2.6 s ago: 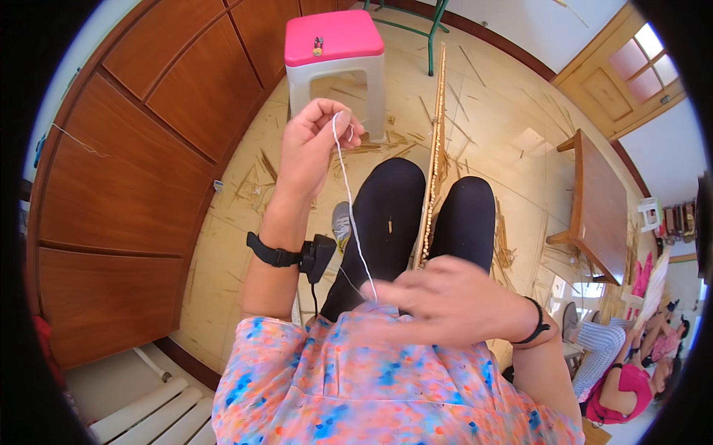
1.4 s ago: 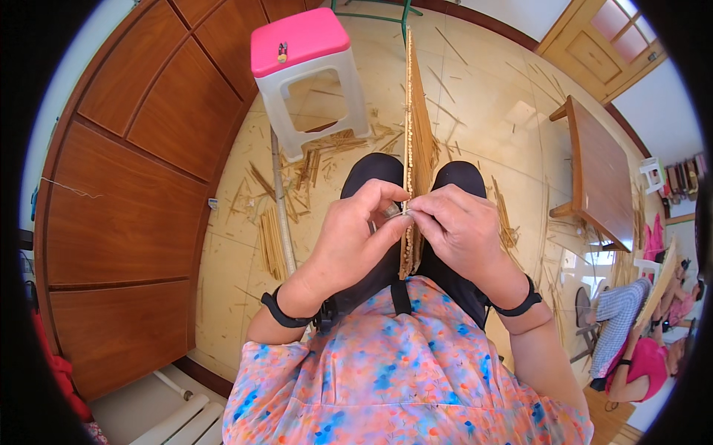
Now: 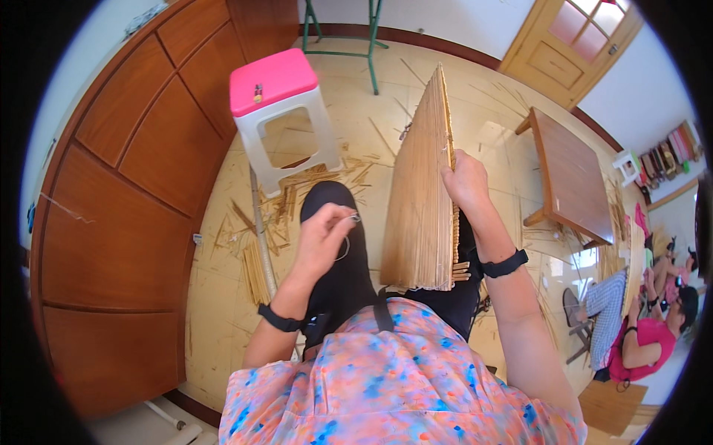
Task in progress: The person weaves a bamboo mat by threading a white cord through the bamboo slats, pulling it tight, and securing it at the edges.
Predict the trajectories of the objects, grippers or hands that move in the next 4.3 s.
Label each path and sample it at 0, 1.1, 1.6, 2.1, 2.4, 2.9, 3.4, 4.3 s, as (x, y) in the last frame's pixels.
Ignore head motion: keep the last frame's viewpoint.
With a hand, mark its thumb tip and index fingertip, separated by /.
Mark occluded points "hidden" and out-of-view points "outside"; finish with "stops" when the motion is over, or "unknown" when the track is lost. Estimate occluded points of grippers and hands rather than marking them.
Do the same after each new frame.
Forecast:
bamboo slat mat: (423, 184) (421, 127) (333, 154) (331, 180) (332, 187) (337, 192) stops
white cord: (349, 236) (302, 251) (262, 239) (236, 253) (222, 251) (313, 242) (291, 241) (316, 223)
left hand: (350, 221)/(350, 221) (271, 237)/(274, 238) (235, 226)/(237, 227) (221, 226)/(222, 229) (207, 241)/(209, 241) (308, 243)/(308, 237) (270, 235)/(273, 233) (371, 230)/(369, 225)
right hand: (446, 168)/(454, 165) (546, 157)/(542, 142) (415, 183)/(416, 170) (376, 253)/(372, 244) (394, 254)/(386, 250) (408, 235)/(414, 225) (414, 232)/(419, 227) (403, 242)/(406, 231)

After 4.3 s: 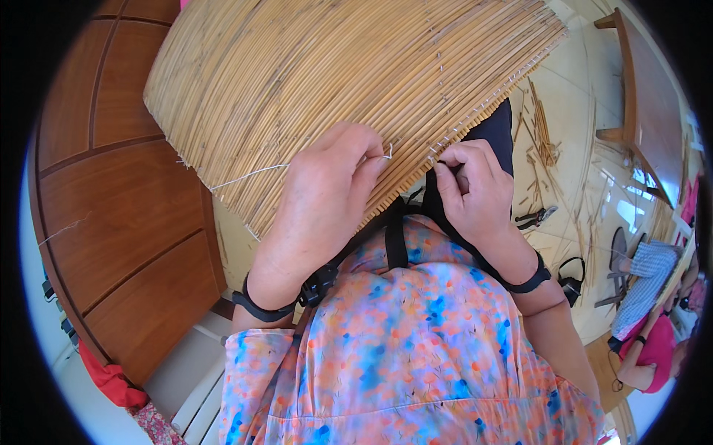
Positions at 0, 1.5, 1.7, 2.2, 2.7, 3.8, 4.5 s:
right hand: (437, 166)/(443, 153) (440, 165)/(445, 159) (454, 165)/(463, 160) (444, 165)/(452, 163) (438, 173)/(446, 158) (441, 165)/(453, 164) (435, 160)/(445, 158)

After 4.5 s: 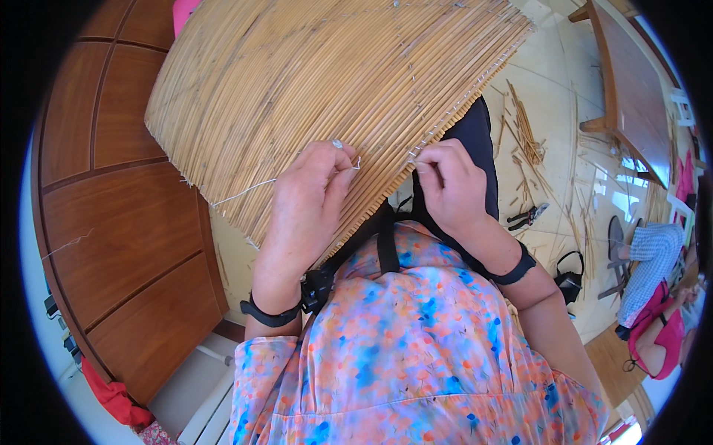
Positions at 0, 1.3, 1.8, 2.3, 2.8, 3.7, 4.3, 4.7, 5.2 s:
white cord: (269, 181) (266, 213) (286, 223) (282, 218) (288, 203) (246, 208) (276, 201) stops
left hand: (348, 170)/(343, 166) (371, 217)/(371, 209) (377, 233)/(376, 226) (381, 224)/(388, 192) (368, 212)/(369, 176) (328, 197)/(328, 187) (348, 206)/(348, 209) (355, 204)/(351, 205) (357, 205)/(354, 194)
right hand: (416, 162)/(425, 160) (387, 227)/(385, 195) (407, 229)/(412, 224) (385, 196)/(387, 198) (378, 189)/(376, 184) (362, 215)/(361, 216) (366, 197)/(366, 196) (372, 197)/(364, 196) (376, 193)/(367, 197)

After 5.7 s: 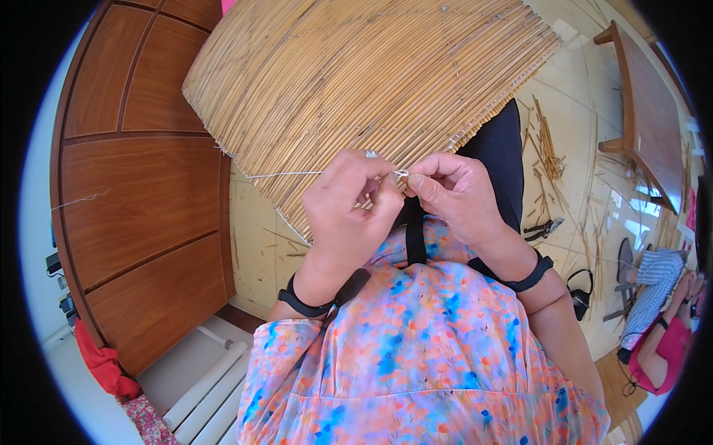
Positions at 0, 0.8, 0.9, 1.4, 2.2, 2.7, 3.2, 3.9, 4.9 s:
white cord: (315, 172) (323, 173) (323, 172) (323, 170) (345, 159) (348, 155) (348, 153) stops
left hand: (387, 177)/(388, 171) (408, 174)/(403, 161) (408, 177)/(402, 156) (412, 174)/(411, 173) (432, 154)/(429, 165) (431, 149)/(426, 159) (431, 146)/(422, 149) stops
right hand: (411, 179)/(404, 181) (421, 174)/(420, 164) (421, 175)/(421, 167) (425, 173)/(424, 167) (462, 161)/(461, 147) (460, 158)/(461, 143) (447, 155)/(452, 145) (455, 154)/(459, 142) (448, 157)/(456, 148)

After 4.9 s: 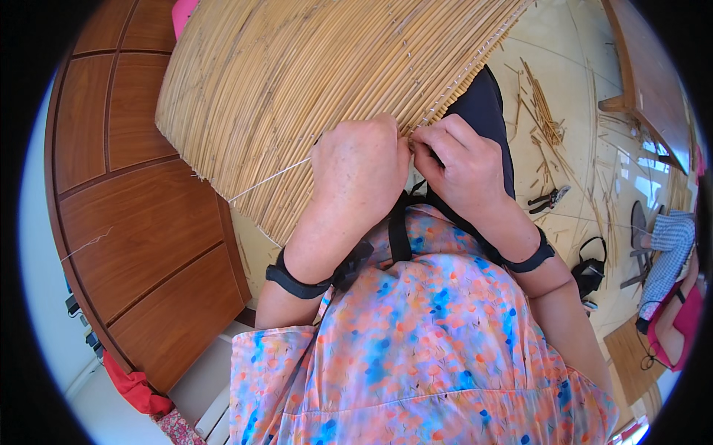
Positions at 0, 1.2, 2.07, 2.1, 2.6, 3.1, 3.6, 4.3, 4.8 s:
white cord: (302, 161) (300, 163) (299, 163) (299, 163) (300, 162) (298, 163) (300, 162) (275, 174) (275, 175)
right hand: (416, 149)/(422, 139) (417, 147)/(422, 139) (426, 147)/(430, 138) (425, 147)/(428, 138) (424, 146)/(426, 131) (423, 147)/(425, 139) (420, 148)/(420, 132) (422, 142)/(425, 137) (431, 153)/(440, 146)

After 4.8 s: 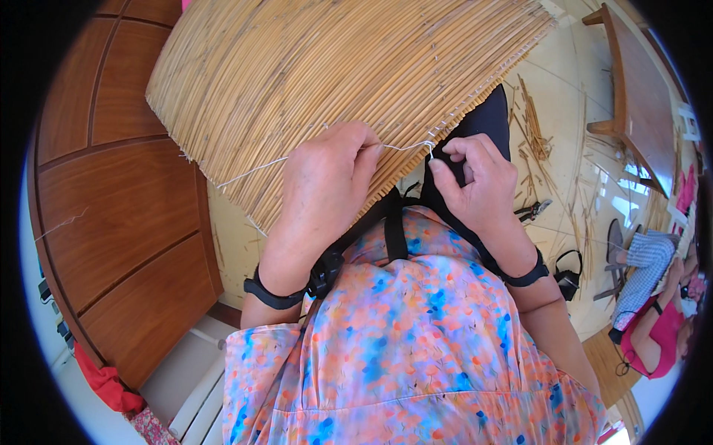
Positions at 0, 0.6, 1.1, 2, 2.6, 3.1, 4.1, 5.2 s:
white cord: (280, 160) (279, 160) (280, 160) (308, 154) (294, 156) (291, 157) (279, 160) (277, 161)
left hand: (374, 149)/(367, 151) (373, 147)/(366, 150) (367, 132)/(357, 140) (380, 186)/(380, 180) (366, 167)/(367, 164) (365, 163)/(363, 160) (364, 158)/(361, 153) (363, 156)/(360, 152)
right hand: (440, 156)/(451, 150) (434, 155)/(442, 159) (438, 151)/(449, 161) (443, 143)/(437, 127) (439, 148)/(440, 137) (442, 146)/(439, 136) (436, 153)/(446, 148) (440, 157)/(442, 145)

